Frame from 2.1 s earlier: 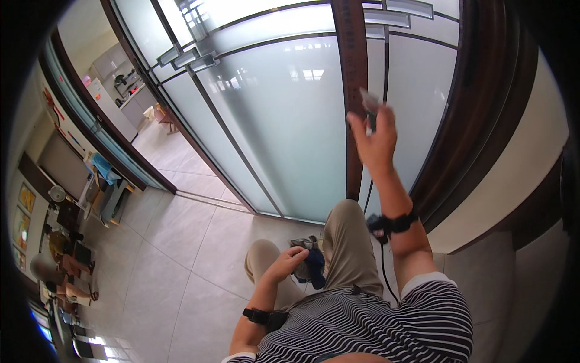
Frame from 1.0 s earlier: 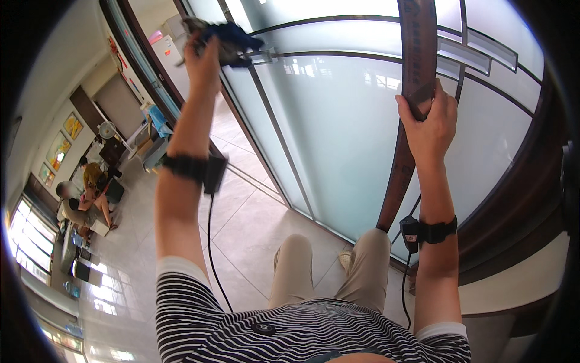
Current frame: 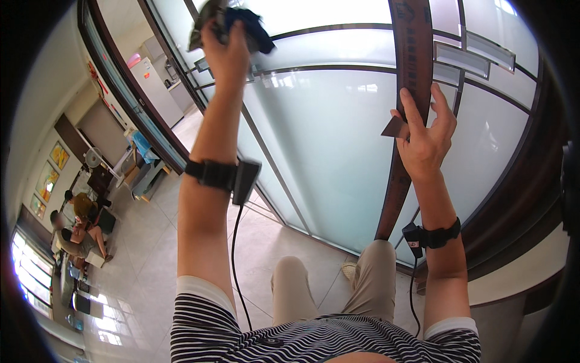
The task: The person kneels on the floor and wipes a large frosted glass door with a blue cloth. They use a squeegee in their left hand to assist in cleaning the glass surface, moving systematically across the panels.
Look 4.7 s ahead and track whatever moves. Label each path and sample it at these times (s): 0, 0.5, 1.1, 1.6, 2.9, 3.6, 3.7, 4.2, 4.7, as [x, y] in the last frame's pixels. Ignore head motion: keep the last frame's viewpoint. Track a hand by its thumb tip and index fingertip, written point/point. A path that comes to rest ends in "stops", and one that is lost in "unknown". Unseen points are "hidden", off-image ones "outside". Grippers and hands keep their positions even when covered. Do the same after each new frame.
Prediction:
blue and gray cleaning cloth bundle: [231, 27] [349, 147] [354, 9] [344, 177] [331, 81] [232, 121] [239, 127] [364, 173] [217, 57]
black-handled metal scraper: [401, 129] [401, 144] [397, 143] [398, 142] [407, 144] [409, 142] [409, 142] [413, 142] [415, 145]
left hand: [238, 23]/[218, 21] [352, 171]/[364, 151] [350, 26]/outside [340, 189]/[354, 181] [353, 107]/[333, 73] [228, 110]/[224, 112] [222, 115]/[228, 116] [358, 183]/[371, 174] [224, 58]/[202, 55]
right hand: [401, 109]/[404, 91] [400, 114]/[402, 96] [397, 114]/[401, 95] [408, 115]/[404, 96] [414, 117]/[412, 99] [416, 113]/[413, 95] [415, 114]/[412, 95] [423, 114]/[421, 95] [424, 117]/[422, 98]

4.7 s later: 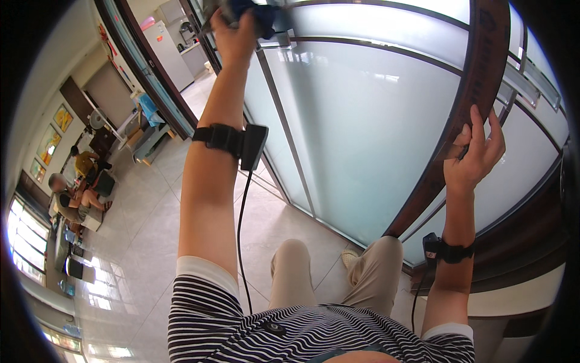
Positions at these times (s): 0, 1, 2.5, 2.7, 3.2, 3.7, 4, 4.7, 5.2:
blue and gray cleaning cloth bundle: [249, 16] [390, 88] [387, 54] [404, 163] [345, 213] [362, 283] [362, 254] [513, 102] [417, 210]
black-handled metal scraper: [458, 152] [463, 154] [465, 152] [465, 150] [460, 149] [367, 227] [335, 218] [282, 227] [289, 235]
left hand: [258, 18]/[232, 12] [393, 124]/[408, 100] [405, 99]/[406, 64] [400, 174]/[414, 159] [337, 212]/[336, 186] [354, 285]/[376, 262] [357, 257]/[361, 231] [295, 233]/[295, 235] [303, 246]/[301, 247]
right hand: [471, 125]/[475, 107] [473, 125]/[485, 111] [472, 126]/[482, 110] [470, 125]/[479, 109] [468, 125]/[476, 109] [358, 230]/[359, 220] [362, 261]/[375, 222] [515, 96]/[529, 60] [422, 218]/[415, 208]

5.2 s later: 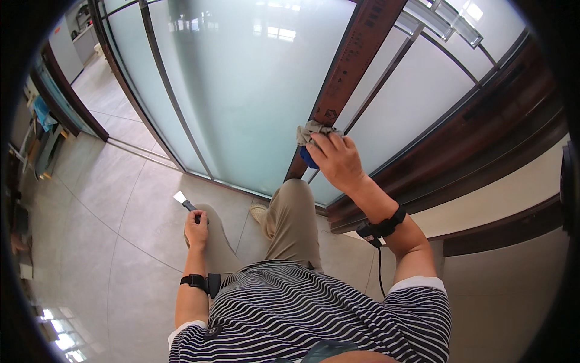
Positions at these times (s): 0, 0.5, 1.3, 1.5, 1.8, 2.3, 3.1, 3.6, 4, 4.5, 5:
blue and gray cleaning cloth bundle: [314, 142] [383, 21] [329, 30] [306, 38] [280, 103] [284, 104] [295, 106] [271, 129] [281, 24] [254, 141] [237, 19]
left hand: [204, 213]/[203, 214] [209, 214]/[206, 215] [208, 214]/[205, 214] [207, 215]/[205, 215] [205, 216]/[190, 206] [201, 222]/[195, 217] [191, 213]/[189, 217] [192, 212]/[189, 217] [191, 211]/[187, 216] [194, 212]/[189, 215] [198, 209]/[192, 212]
right hand: [322, 151]/[312, 141] [395, 4]/outside [337, 14]/outside [309, 29]/outside [284, 111]/[280, 106] [290, 114]/[282, 108] [304, 106]/[297, 98] [279, 130]/[273, 124] [285, 41]/[277, 19] [262, 146]/[255, 140] [243, 34]/[227, 5]

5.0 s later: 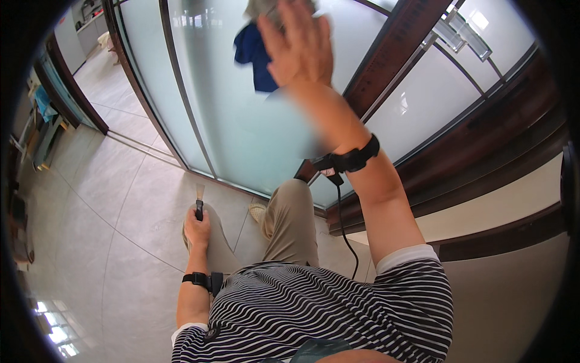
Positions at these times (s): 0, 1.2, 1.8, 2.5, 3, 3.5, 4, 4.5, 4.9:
blue and gray cleaning cloth bundle: [267, 41] [255, 151] [252, 119] [276, 103] [271, 101] [254, 162] [238, 222] [247, 205] [220, 5]
black-handled metal scraper: [199, 206] [201, 205] [197, 206] [199, 205] [197, 206] [195, 196] [225, 185] [277, 192] [297, 216]
left hand: [204, 211]/[198, 214] [206, 210]/[199, 211] [203, 212]/[196, 213] [203, 213]/[196, 212] [202, 211]/[195, 213] [194, 193]/[207, 195] [238, 197]/[240, 194] [241, 197]/[242, 187] [227, 7]/outside
right hand: [269, 54]/[261, 26] [258, 157]/[253, 153] [258, 128]/[253, 121] [278, 112]/[275, 99] [273, 114]/[270, 102] [255, 170]/[252, 159] [231, 197]/[237, 189] [278, 196]/[270, 191] [297, 206]/[288, 204]

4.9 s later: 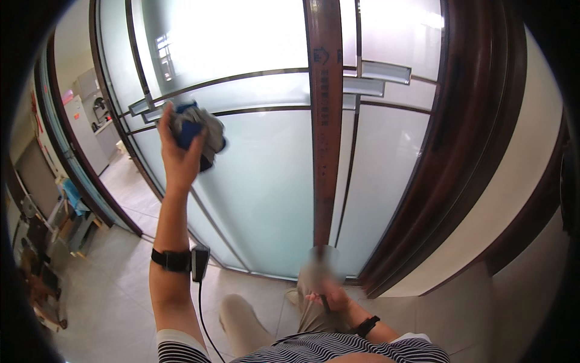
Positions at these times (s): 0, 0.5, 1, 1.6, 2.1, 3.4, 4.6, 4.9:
blue and gray cleaning cloth bundle: [197, 134] [261, 210] [277, 176] [260, 117] [223, 136] [204, 196] [268, 145] [170, 56]
left hand: [202, 135]/[179, 113] [264, 215]/[277, 204] [276, 191]/[285, 175] [274, 146]/[272, 109] [228, 154]/[226, 129] [200, 192]/[184, 181] [254, 156]/[273, 128] [177, 48]/[159, 42]

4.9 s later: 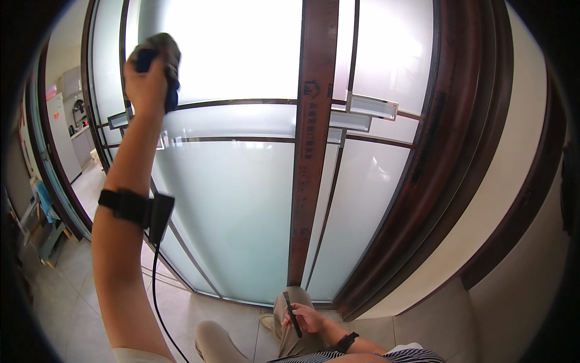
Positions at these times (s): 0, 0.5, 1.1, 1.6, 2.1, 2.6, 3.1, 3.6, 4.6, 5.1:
blue and gray cleaning cloth bundle: [159, 69] [257, 63] [272, 48] [292, 36] [280, 152] [338, 39] [304, 205] [301, 199] [280, 256] [301, 226]
left hand: [167, 61]/[150, 51] [242, 77]/[275, 41] [265, 53]/[299, 21] [288, 47]/[299, 11] [262, 161]/[283, 140] [344, 41]/[346, 6] [303, 220]/[321, 202] [292, 210]/[315, 198] [286, 262]/[296, 255] [302, 238]/[318, 228]

